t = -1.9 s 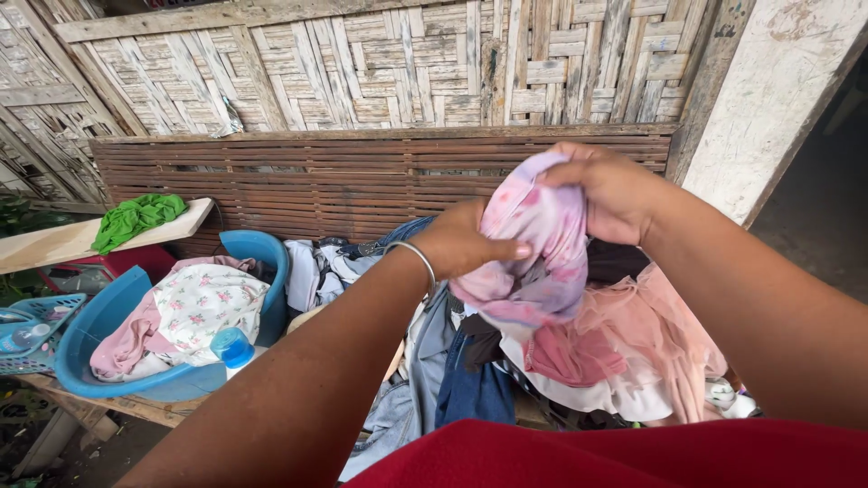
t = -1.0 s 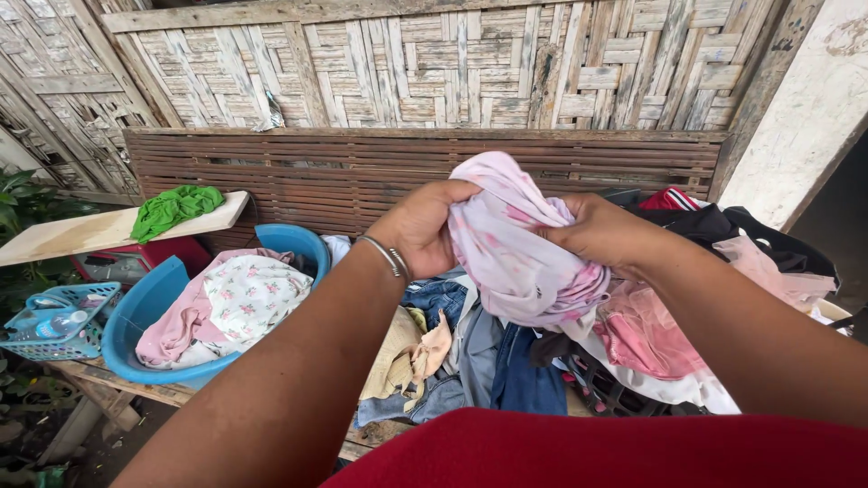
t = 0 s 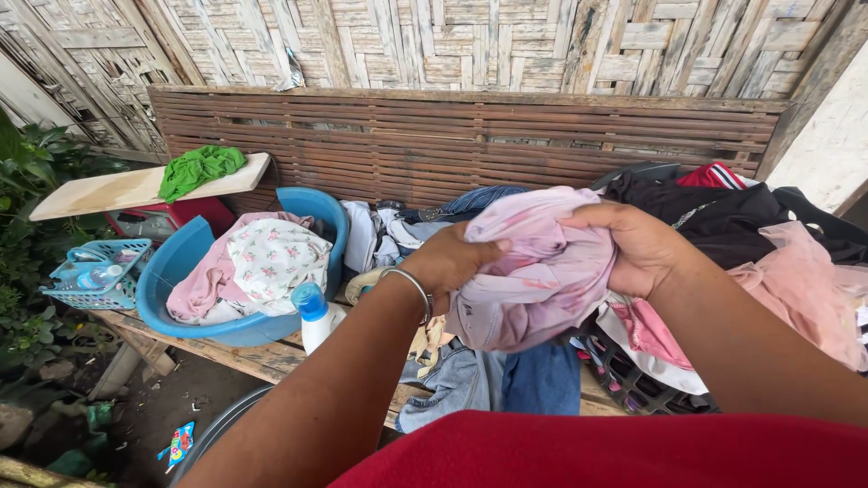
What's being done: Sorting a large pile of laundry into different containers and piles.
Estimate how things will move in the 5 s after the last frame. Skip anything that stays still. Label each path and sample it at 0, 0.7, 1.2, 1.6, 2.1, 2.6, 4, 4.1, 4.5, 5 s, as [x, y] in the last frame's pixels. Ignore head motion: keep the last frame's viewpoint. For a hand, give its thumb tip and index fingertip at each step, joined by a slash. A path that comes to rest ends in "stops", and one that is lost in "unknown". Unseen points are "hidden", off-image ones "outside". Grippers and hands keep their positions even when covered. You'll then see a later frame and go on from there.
pink patterned garment: [532, 268] [507, 279] [429, 300] [433, 277] [458, 281] [480, 283] [467, 288] [469, 287] [450, 295] [428, 278]
left hand: [517, 256]/[510, 248] [474, 243]/[472, 235] [427, 229]/[454, 235] [395, 220]/[413, 223] [426, 258]/[415, 251] [467, 269]/[453, 264] [461, 214]/[492, 219] [476, 211]/[506, 219] [462, 267]/[457, 267] [398, 184]/[457, 209]
right hand: [569, 214]/[542, 199] [519, 235]/[499, 227] [448, 258]/[437, 246] [428, 251]/[420, 244] [472, 240]/[459, 231] [504, 251]/[487, 239] [512, 220]/[480, 222] [498, 238]/[466, 234] [476, 282]/[469, 220] [460, 293]/[436, 238]

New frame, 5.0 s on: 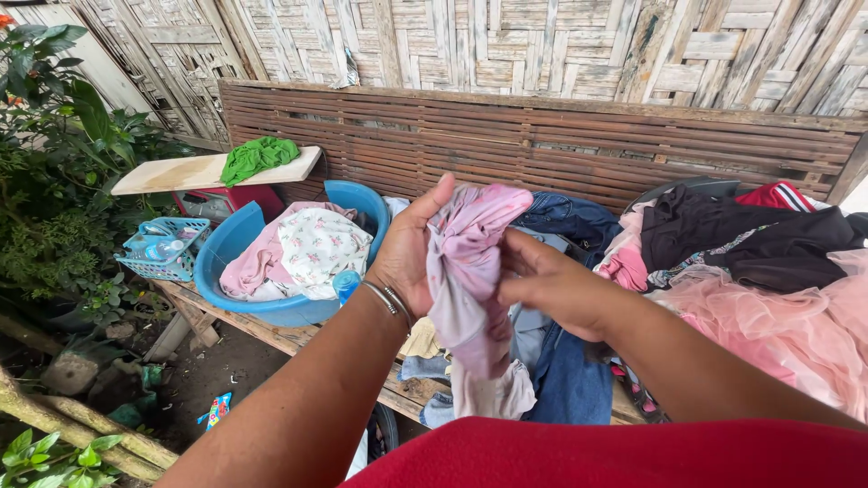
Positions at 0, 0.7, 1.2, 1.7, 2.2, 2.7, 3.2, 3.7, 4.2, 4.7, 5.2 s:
pink patterned garment: [472, 271] [478, 274] [477, 255] [526, 272] [536, 264] [543, 294] [536, 296] [538, 285] [551, 295] [553, 302] [554, 302]
left hand: [453, 177]/[507, 206] [494, 203]/[514, 219] [430, 283]/[411, 275] [508, 270]/[506, 238] [488, 202]/[491, 216] [514, 278]/[513, 245] [521, 281]/[525, 277] [527, 251]/[525, 253] [531, 274]/[525, 253] [529, 227]/[554, 231] [511, 233]/[518, 226]
right hand: [501, 289]/[480, 234] [515, 227]/[517, 219] [739, 121]/[712, 120] [550, 213]/[541, 192] [572, 241]/[570, 220] [560, 243]/[558, 226] [559, 236]/[548, 216] [569, 236]/[552, 222] [573, 246]/[554, 233] [549, 283]/[547, 266] [560, 267]/[549, 249]

